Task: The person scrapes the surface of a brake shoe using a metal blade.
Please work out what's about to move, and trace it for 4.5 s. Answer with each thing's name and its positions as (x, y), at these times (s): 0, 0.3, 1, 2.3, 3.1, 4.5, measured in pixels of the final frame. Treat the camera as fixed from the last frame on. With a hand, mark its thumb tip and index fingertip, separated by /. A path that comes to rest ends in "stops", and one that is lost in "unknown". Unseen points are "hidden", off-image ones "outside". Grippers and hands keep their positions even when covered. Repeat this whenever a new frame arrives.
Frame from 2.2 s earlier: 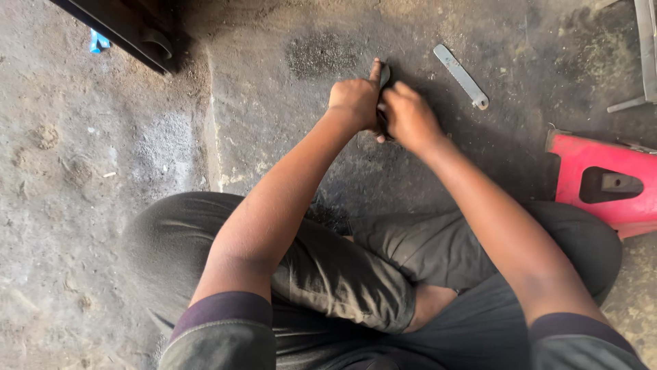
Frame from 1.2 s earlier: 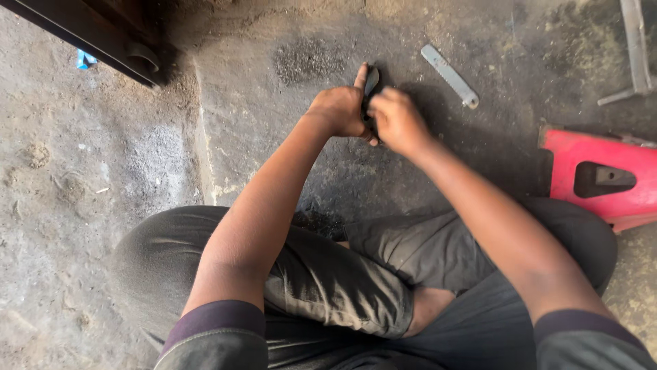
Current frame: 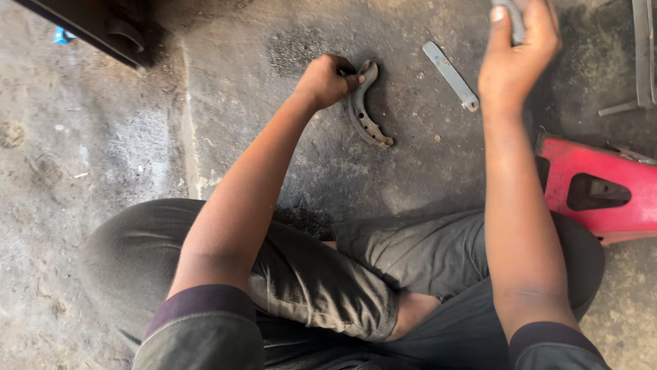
curved metal brake shoe: (358, 111) (358, 105) (347, 97) (346, 98) (347, 97) (353, 100)
folded grey sandpaper piece: (511, 18) (458, 29) (382, 105) (365, 88) hidden (379, 110)
left hand: (359, 79)/(351, 71) (355, 69)/(341, 73) (329, 69)/(330, 48) (342, 64)/(337, 59) (349, 60)/(348, 62) (345, 59)/(340, 59)
right hand: (502, 10)/(513, 1) (462, 35)/(459, 30) (372, 107)/(372, 100) (352, 90)/(370, 93) (351, 85)/(364, 85) (369, 115)/(378, 98)

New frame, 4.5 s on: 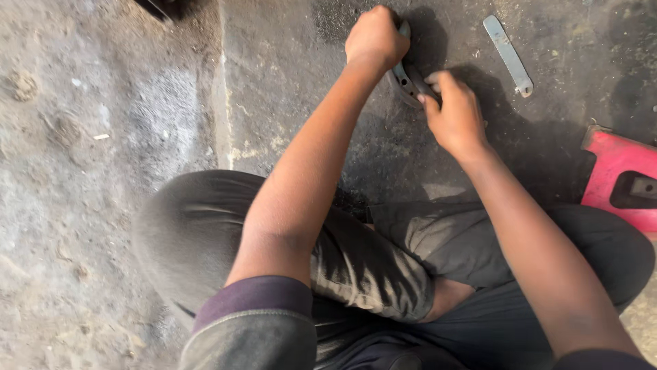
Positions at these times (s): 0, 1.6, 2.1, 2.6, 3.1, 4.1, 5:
curved metal brake shoe: (401, 76) (395, 45) (425, 45) (417, 35) (428, 61) (423, 62) (380, 111)
folded grey sandpaper piece: (432, 90) (522, 24) (497, 26) (463, 43) (452, 39) (486, 44) (447, 65)
left hand: (401, 29)/(393, 29) (402, 2)/(397, 9) (451, 9)/(437, 10) outside outside/(469, 41) (458, 6)/(456, 50) (395, 61)/(409, 76)
right hand: (420, 95)/(433, 76) (538, 27)/(530, 22) (518, 32)/(508, 30) (484, 35)/(472, 52) (429, 77)/(433, 70) (465, 46)/(473, 28) (438, 77)/(443, 73)

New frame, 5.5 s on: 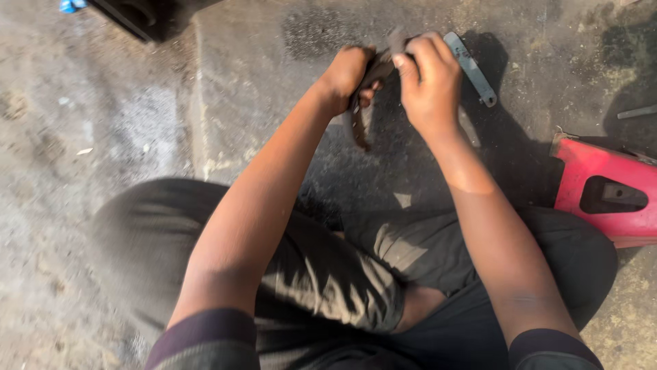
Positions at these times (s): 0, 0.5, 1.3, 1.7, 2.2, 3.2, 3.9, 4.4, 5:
curved metal brake shoe: (358, 98) (371, 103) (370, 96) (369, 104) (367, 94) (351, 82) (348, 96) (337, 117) (339, 93)
flat metal blade: (471, 69) (471, 69) (471, 69) (471, 69) (471, 69) (417, 47) (405, 67) (407, 93) (445, 65)
folded grey sandpaper piece: (398, 44) (408, 58) (428, 60) (407, 82) (486, 33) (434, 128) stops
left hand: (372, 46)/(380, 71) (384, 50)/(393, 76) (385, 37)/(398, 65) (390, 45)/(400, 73) (382, 35)/(395, 60) (368, 17)/(382, 45) (369, 38)/(376, 70) (365, 94)/(368, 102) (377, 41)/(395, 70)
right hand: (399, 56)/(410, 57) (415, 68)/(419, 59) (418, 52)/(416, 51) (423, 67)/(409, 59) (459, 46)/(486, 39) (434, 50)/(441, 61) (429, 58)/(426, 59) (435, 80)/(426, 89) (460, 39)/(469, 56)

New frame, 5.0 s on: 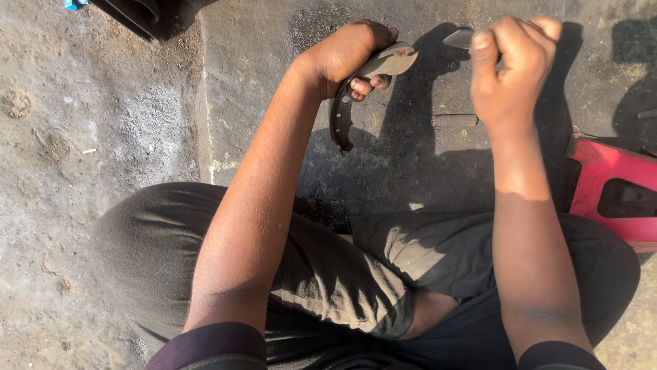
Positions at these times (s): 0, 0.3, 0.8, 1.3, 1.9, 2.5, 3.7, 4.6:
curved metal brake shoe: (348, 86) (350, 90) (349, 99) (348, 102) (351, 93) (355, 97) (368, 98) (372, 89)
flat metal blade: (464, 40) (434, 57) (412, 56) (423, 63) (449, 55) (416, 76) (424, 75) (507, 22)
left hand: (387, 34)/(404, 64) (389, 43)/(407, 69) (381, 55)/(390, 75) (387, 58)/(398, 85) (387, 43)/(403, 70) (392, 41)/(400, 72) (400, 37)/(410, 69) (399, 24)/(408, 55)
right hand: (470, 31)/(478, 48) (443, 57)/(453, 54) (428, 60)/(436, 61) (431, 50)/(445, 69) (424, 55)/(436, 52) (416, 60)/(417, 61) (414, 57)/(428, 58) (474, 41)/(498, 26)

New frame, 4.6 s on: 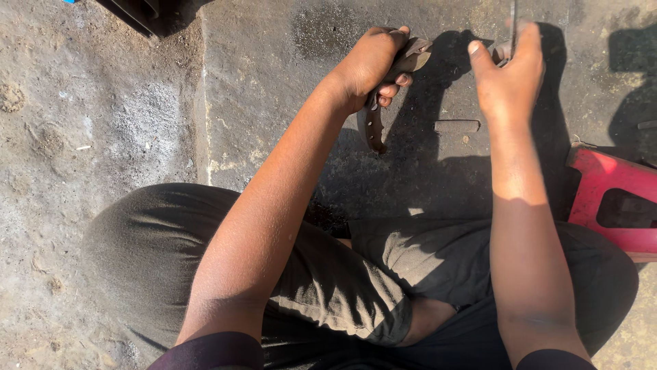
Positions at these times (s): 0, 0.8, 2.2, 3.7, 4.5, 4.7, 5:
curved metal brake shoe: (375, 92) (366, 103) (359, 95) (357, 92) (383, 109) (389, 104) (389, 108)
flat metal blade: (512, 29) (427, 59) (452, 74) (421, 74) (426, 66) stops
folded grey sandpaper piece: (457, 125) (457, 125) hidden (426, 97) (407, 77) (436, 56) (435, 55)
left hand: (403, 27)/(412, 59) (394, 50)/(405, 76) (404, 25)/(409, 62) (380, 25)/(389, 53) (405, 48)/(410, 73) (397, 17)/(410, 76) (396, 17)/(412, 80)
right hand: (479, 47)/(503, 32) (452, 63)/(441, 65) (449, 47)/(440, 62) (421, 101)/(432, 97) (409, 78)/(407, 73) (430, 55)/(430, 54) (431, 57)/(432, 55)

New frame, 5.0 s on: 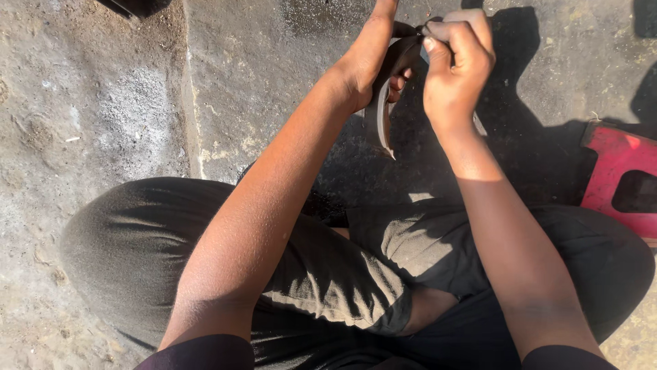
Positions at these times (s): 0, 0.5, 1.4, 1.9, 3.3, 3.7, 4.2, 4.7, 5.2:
curved metal brake shoe: (383, 90) (381, 94) (374, 67) (374, 59) (393, 57) (397, 60) (394, 55) (379, 50) (384, 57)
folded grey sandpaper piece: (428, 30) (395, 64) (452, 10) (423, 25) (408, 29) (403, 63) (405, 70) (398, 66) (389, 86)
left hand: outside/(409, 58) outside/(405, 52) outside/(407, 49) outside/(385, 31) outside/(388, 48) (381, 4)/(391, 55) outside/(383, 26) outside/(369, 23) outside/(377, 27)
right hand: (429, 32)/(429, 29) (401, 66)/(399, 64) (453, 18)/(452, 22) (421, 33)/(427, 30) (405, 41)/(411, 33) (402, 59)/(409, 67) (395, 78)/(403, 84) (389, 80)/(398, 91) (383, 77)/(388, 81)

